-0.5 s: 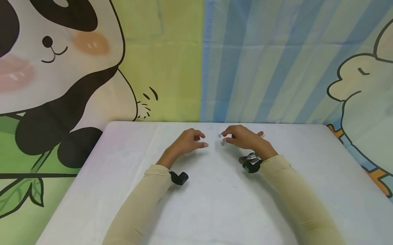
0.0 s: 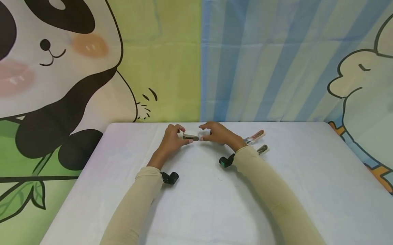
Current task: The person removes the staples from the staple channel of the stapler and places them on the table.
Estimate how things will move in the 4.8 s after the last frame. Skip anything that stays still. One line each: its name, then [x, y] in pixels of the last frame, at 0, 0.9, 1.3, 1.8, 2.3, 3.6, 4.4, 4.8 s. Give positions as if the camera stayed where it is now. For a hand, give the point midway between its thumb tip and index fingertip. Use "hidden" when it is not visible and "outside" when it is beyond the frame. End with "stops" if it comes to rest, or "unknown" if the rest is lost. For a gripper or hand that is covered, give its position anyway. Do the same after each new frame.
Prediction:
white and olive stapler: [191, 136] [194, 145] [201, 156] [210, 171] [211, 172] [205, 178] stops
left hand: [186, 137] [191, 150] [197, 162] [205, 180] stops
right hand: [198, 134] [193, 150] [202, 162] [210, 176] [211, 177] [206, 180] stops

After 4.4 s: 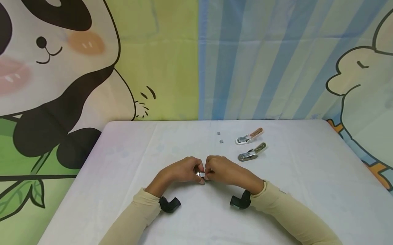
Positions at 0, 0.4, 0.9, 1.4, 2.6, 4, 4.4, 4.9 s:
white and olive stapler: [202, 176] [202, 175] [201, 175] [201, 175] [213, 173] stops
small strip of staples: hidden hidden hidden [201, 174] [215, 149] [220, 150] stops
right hand: [205, 179] [205, 178] [205, 178] [203, 177] [217, 151] [223, 148] [217, 155] [218, 174]

